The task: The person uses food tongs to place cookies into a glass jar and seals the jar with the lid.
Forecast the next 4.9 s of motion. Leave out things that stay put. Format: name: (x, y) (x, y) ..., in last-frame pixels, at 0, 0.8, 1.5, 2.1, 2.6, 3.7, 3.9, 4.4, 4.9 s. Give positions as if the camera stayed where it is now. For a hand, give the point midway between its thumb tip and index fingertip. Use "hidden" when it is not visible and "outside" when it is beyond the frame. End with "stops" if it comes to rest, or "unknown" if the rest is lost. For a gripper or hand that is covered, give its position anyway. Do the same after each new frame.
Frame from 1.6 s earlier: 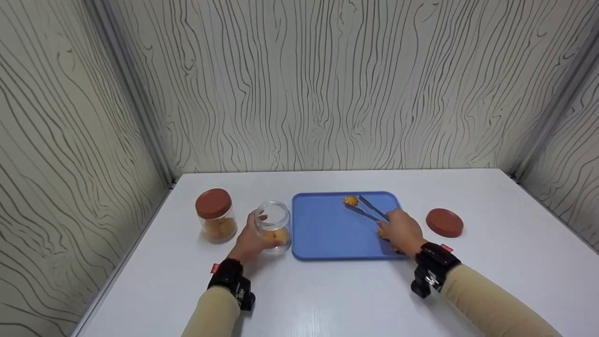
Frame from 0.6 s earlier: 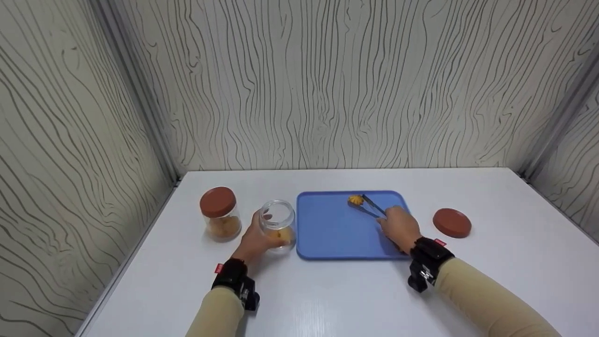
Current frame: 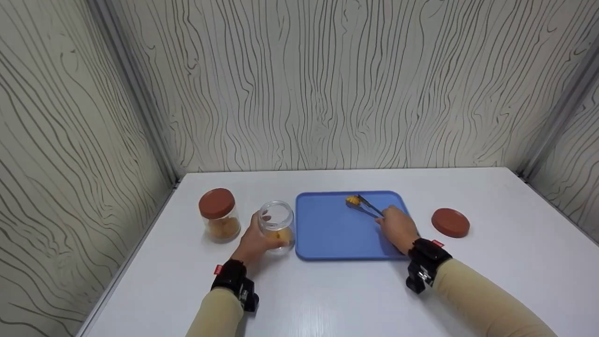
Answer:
metal food tongs: (370, 209) (379, 206) (384, 206) (382, 203) (381, 204) (378, 202) (377, 202) (368, 203) (346, 206)
yellow swirl cookie: (353, 200) (360, 196) (364, 194) (360, 191) (357, 192) (353, 187) (352, 186) (340, 188) (318, 191)
right hand: (387, 230) (396, 229) (402, 229) (403, 228) (400, 227) (398, 224) (397, 224) (386, 223) (366, 227)

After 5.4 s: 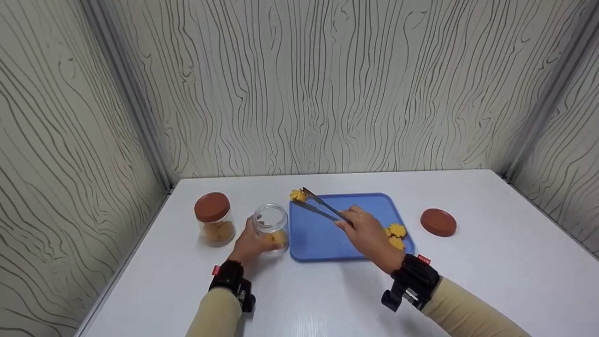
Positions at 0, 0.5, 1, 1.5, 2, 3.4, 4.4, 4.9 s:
metal food tongs: (324, 209) (314, 210) (304, 213) (299, 215) (319, 213) (391, 222) (403, 237) (402, 240)
yellow swirl cookie: (298, 196) (288, 199) (279, 202) (271, 227) hidden hidden hidden hidden
right hand: (343, 228) (333, 230) (323, 232) (317, 235) (336, 233) (409, 243) (421, 258) (422, 261)

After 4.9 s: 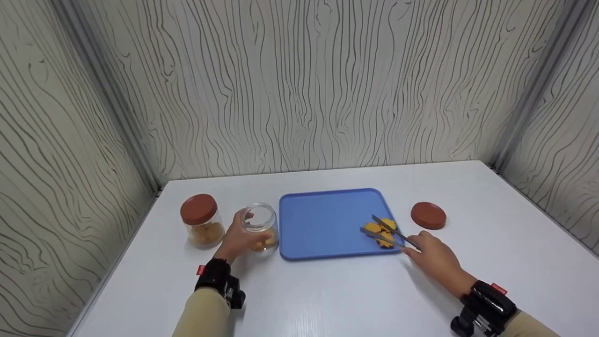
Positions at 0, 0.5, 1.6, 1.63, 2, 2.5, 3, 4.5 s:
metal food tongs: (392, 235) (392, 237) (393, 228) (393, 227) (395, 223) (394, 220) (387, 218) (355, 211)
round yellow cookie: (373, 227) (373, 227) (372, 216) (372, 215) (373, 212) (372, 207) (365, 205) (332, 199)
right hand: (412, 255) (410, 257) (413, 250) (413, 250) (415, 245) (416, 241) (408, 239) (375, 231)

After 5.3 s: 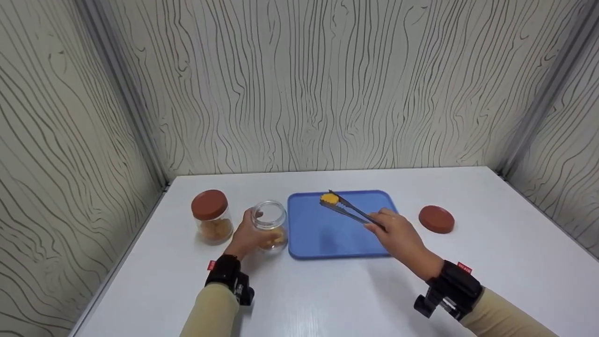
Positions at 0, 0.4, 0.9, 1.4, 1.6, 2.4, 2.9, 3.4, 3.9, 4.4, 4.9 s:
metal food tongs: (353, 211) (345, 208) (336, 209) (327, 210) (324, 210) (312, 211) (306, 214) (302, 214) (298, 213) (293, 213) (303, 213)
round yellow cookie: (329, 198) (321, 196) (312, 196) (303, 198) (300, 198) (289, 201) (284, 205) (280, 205) (275, 204) (269, 211) hidden
right hand: (372, 232) (363, 229) (355, 227) (346, 230) (343, 230) (332, 231) (326, 234) (323, 234) (317, 234) (312, 232) (322, 231)

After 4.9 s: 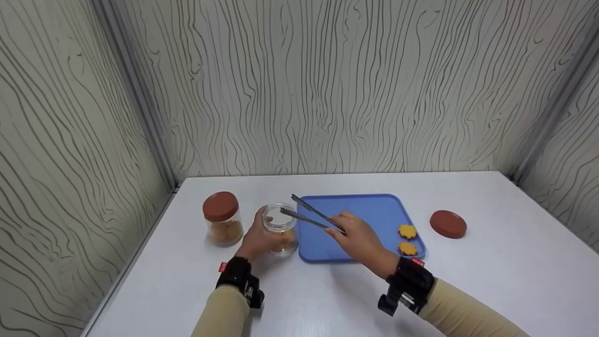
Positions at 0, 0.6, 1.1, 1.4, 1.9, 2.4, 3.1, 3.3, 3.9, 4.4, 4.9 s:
metal food tongs: (314, 216) (343, 218) (362, 219) (366, 220) (377, 220) (387, 223) (399, 226) (403, 228) (415, 233) (422, 237) (428, 241)
right hand: (333, 235) (361, 238) (381, 240) (385, 241) (397, 242) (405, 244) (419, 247) (422, 249) (435, 254) (442, 260) (447, 263)

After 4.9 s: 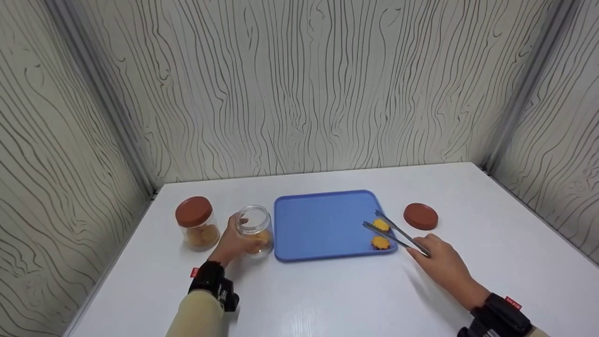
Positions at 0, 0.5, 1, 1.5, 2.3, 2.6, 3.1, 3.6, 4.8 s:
metal food tongs: (398, 234) (400, 238) (403, 242) (403, 245) (402, 248) (401, 248) (399, 239) (396, 231) (369, 226)
yellow flower-shaped cookie: (381, 242) (381, 242) (381, 242) (381, 242) (380, 241) (379, 240) (377, 229) (374, 220) (345, 214)
right hand: (416, 254) (419, 259) (422, 263) (423, 266) (423, 270) (423, 271) (422, 262) (420, 254) (390, 247)

